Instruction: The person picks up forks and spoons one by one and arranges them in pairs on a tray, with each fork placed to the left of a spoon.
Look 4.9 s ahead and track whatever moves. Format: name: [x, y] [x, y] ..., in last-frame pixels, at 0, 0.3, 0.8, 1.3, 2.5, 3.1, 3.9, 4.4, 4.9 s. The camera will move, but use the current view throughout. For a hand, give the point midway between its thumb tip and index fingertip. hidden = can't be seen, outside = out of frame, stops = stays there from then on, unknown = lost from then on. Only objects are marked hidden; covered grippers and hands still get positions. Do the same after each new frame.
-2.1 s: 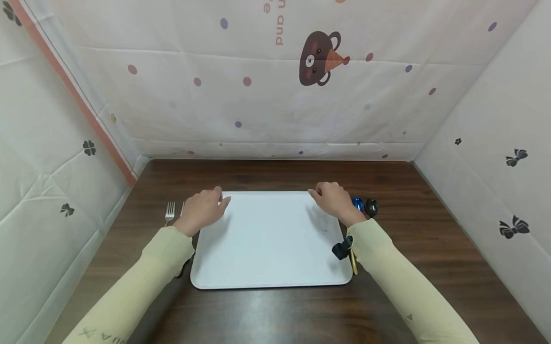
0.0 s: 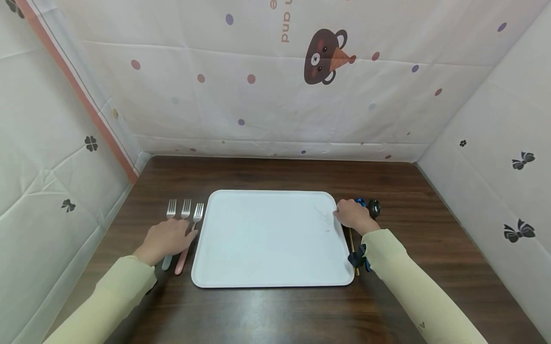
pink-handled fork: [189, 239] [189, 239] [190, 239] [190, 238] [208, 231] [219, 233] stops
left hand: [188, 240] [187, 245] [185, 248] [186, 246] [205, 239] [214, 241] [218, 242] [203, 228] [203, 228]

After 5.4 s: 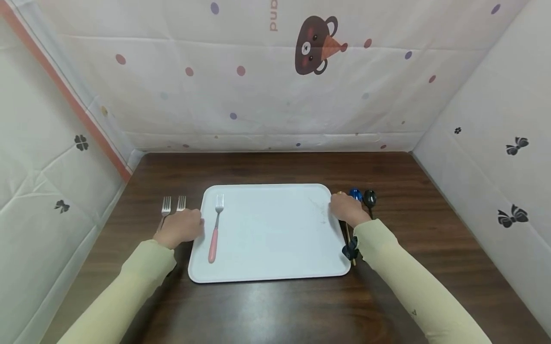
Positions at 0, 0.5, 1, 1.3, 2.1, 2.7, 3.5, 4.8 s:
gold spoon: [347, 226] [347, 226] [347, 226] [347, 226] [347, 226] [346, 226] [346, 224] [317, 227]
right hand: [336, 206] [336, 207] [341, 206] [346, 208] [348, 216] [348, 215] [348, 212] [319, 216]

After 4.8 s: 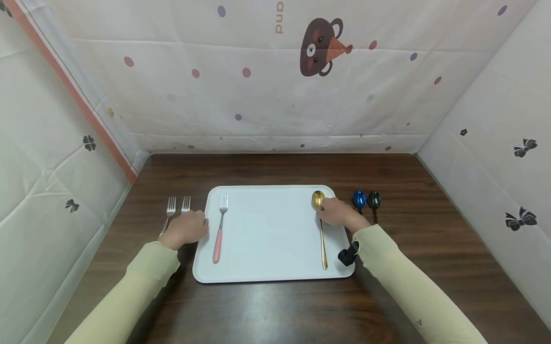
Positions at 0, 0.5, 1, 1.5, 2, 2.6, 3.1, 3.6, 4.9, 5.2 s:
gold spoon: [321, 228] [310, 228] [304, 227] [298, 227] [292, 226] [282, 227] [277, 227] [271, 229] [254, 232] [250, 232]
right hand: [323, 217] [312, 216] [305, 216] [301, 215] [295, 216] [286, 215] [280, 216] [274, 217] [256, 220] [251, 220]

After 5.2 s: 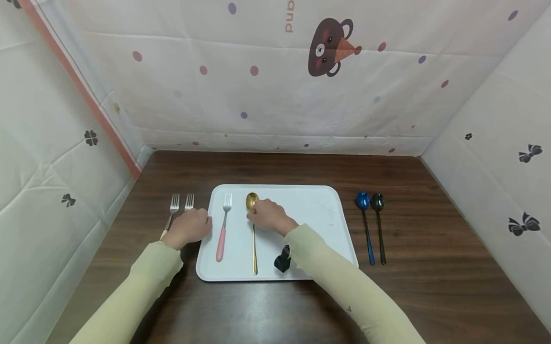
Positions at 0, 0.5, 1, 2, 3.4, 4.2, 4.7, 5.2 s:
right hand: [255, 220] [250, 219] [248, 218] [244, 216] [260, 210] [278, 210] [295, 205] [309, 203]

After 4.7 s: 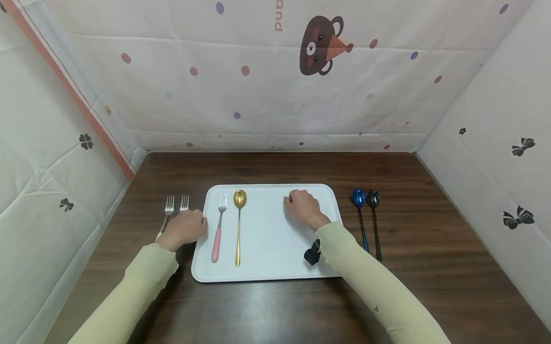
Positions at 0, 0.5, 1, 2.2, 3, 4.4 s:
left hand: [200, 227] [201, 226] [202, 226] [202, 226] [202, 226] [177, 230]
right hand: [290, 204] [304, 201] [318, 199] [339, 204] stops

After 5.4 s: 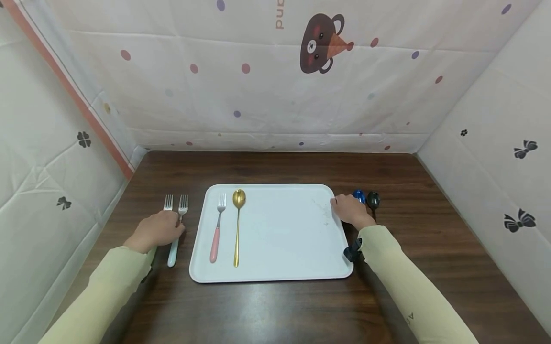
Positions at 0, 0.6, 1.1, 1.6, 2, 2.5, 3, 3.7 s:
light-blue-handled fork: [178, 230] [179, 229] [180, 227] [180, 226] [186, 224] [198, 221] [212, 221] [234, 221]
left hand: [175, 232] [176, 229] [179, 226] [180, 222] [186, 220] [199, 218] [212, 218] [233, 218]

